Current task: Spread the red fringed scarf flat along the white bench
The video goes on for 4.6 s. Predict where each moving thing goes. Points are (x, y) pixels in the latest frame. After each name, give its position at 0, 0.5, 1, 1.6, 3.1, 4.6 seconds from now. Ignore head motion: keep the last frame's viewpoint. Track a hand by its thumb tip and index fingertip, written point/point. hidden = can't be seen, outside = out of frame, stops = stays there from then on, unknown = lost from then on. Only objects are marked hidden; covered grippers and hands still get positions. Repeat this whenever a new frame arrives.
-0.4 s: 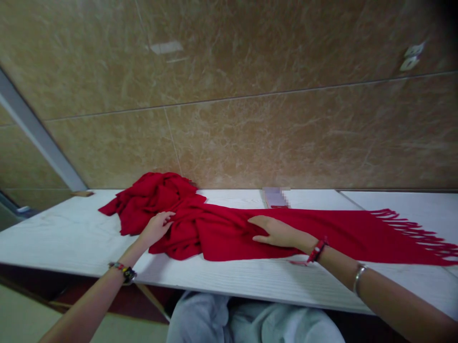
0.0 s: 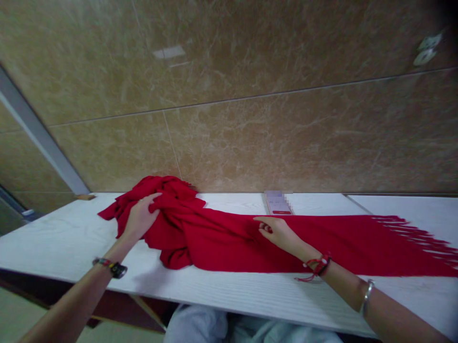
red fringed scarf: (218, 240) (219, 247) (224, 247) (223, 226) (223, 228) (228, 231)
left hand: (157, 208)/(161, 194) (215, 238)/(229, 219) (210, 233)/(222, 234) (238, 253)/(242, 246) (245, 263)/(255, 261) (271, 275)/(265, 267)
right hand: (261, 229)/(252, 220) (260, 250)/(251, 229) (271, 246)/(256, 235) (271, 249)/(262, 248) (276, 264)/(268, 254) (292, 272)/(294, 275)

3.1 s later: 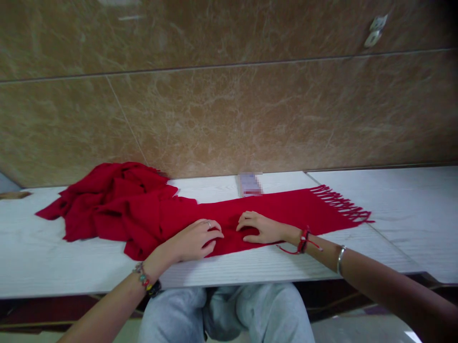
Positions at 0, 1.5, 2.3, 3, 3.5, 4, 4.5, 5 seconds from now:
left hand: (215, 244)/(225, 241) (239, 250)/(234, 245) (240, 249)/(236, 244) (238, 239)/(238, 238) (240, 237)/(237, 240) (239, 254)/(238, 253) (235, 247)/(234, 219) (235, 241)/(228, 213)
right hand: (244, 240)/(237, 232) (256, 245)/(258, 247) (258, 239)/(257, 244) (257, 231)/(258, 235) (257, 233)/(254, 236) (261, 247)/(257, 251) (252, 236)/(243, 215) (244, 236)/(238, 213)

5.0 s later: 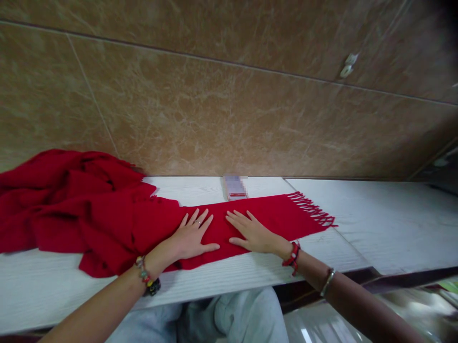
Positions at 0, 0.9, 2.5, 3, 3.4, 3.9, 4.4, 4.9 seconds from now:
red fringed scarf: (172, 221) hidden (173, 221) (173, 221) (170, 217) (187, 230) (202, 235) (207, 234)

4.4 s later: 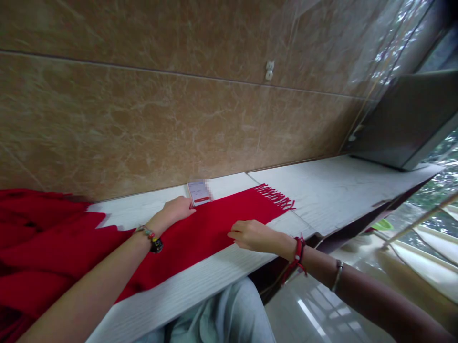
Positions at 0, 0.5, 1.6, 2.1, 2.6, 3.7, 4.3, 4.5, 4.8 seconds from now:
red fringed scarf: (165, 255) (171, 253) (160, 247) (159, 249) (158, 250) (158, 248) stops
left hand: (195, 211)/(193, 210) (196, 210)/(196, 209) (233, 243)/(229, 241) (229, 244)/(231, 243) (231, 248)/(234, 246) (227, 233)/(233, 230) (231, 237)/(233, 238) (229, 243)/(235, 244) (235, 242)/(237, 243)
right hand: (235, 241)/(230, 240) (247, 238)/(241, 239) (249, 232)/(249, 235) (253, 235)/(249, 236) (254, 235)/(250, 237) (252, 232)/(245, 230) (252, 231)/(252, 234) (254, 234)/(251, 236) (254, 235)/(248, 236)

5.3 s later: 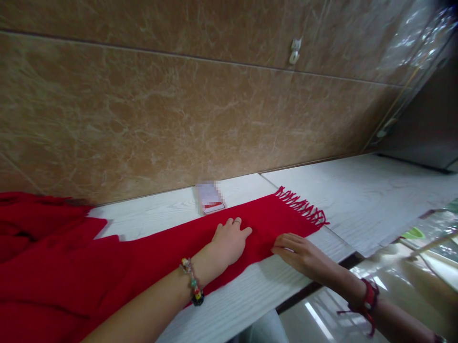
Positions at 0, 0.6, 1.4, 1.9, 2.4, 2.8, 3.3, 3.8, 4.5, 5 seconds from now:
red fringed scarf: (163, 257) (163, 255) (159, 257) (159, 259) (160, 260) (157, 258) (176, 283) (183, 275) (195, 253) (231, 233)
left hand: (243, 235)/(250, 231) (252, 257)/(248, 228) unknown
right hand: (277, 255)/(272, 255) (274, 247)/(269, 252) (240, 240)/(229, 222) (252, 219)/(245, 204) (268, 204)/(264, 195) (251, 230)/(244, 216) (260, 262)/(259, 264) (259, 261)/(262, 264) (275, 239)/(272, 245) (311, 211)/(301, 210)

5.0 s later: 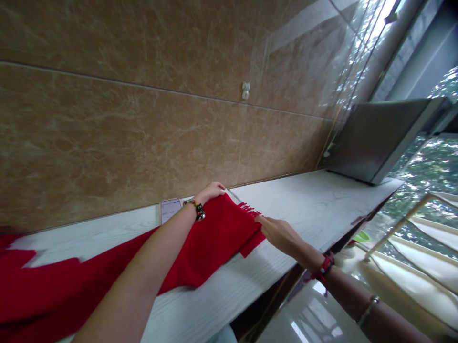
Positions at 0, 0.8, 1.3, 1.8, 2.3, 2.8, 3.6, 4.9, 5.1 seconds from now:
red fringed scarf: (190, 255) (159, 260) (131, 280) (133, 288) (102, 293) (115, 301) (129, 278) (96, 280) (89, 281)
left hand: (223, 196)/(225, 191) (232, 254)/(228, 234) (202, 263)/(215, 255) (205, 262)/(216, 255) (185, 244)/(201, 236) (184, 282)/(200, 266) (170, 225)/(168, 231) (167, 278)/(177, 251) (154, 297)/(167, 251)
right hand: (263, 227)/(255, 226) (262, 234)/(256, 234) (265, 229)/(258, 230) (263, 240)/(256, 243) (249, 241)/(246, 244) (249, 253)/(243, 250) (210, 237)/(209, 221) (212, 238)/(213, 222) (213, 236)/(213, 221)

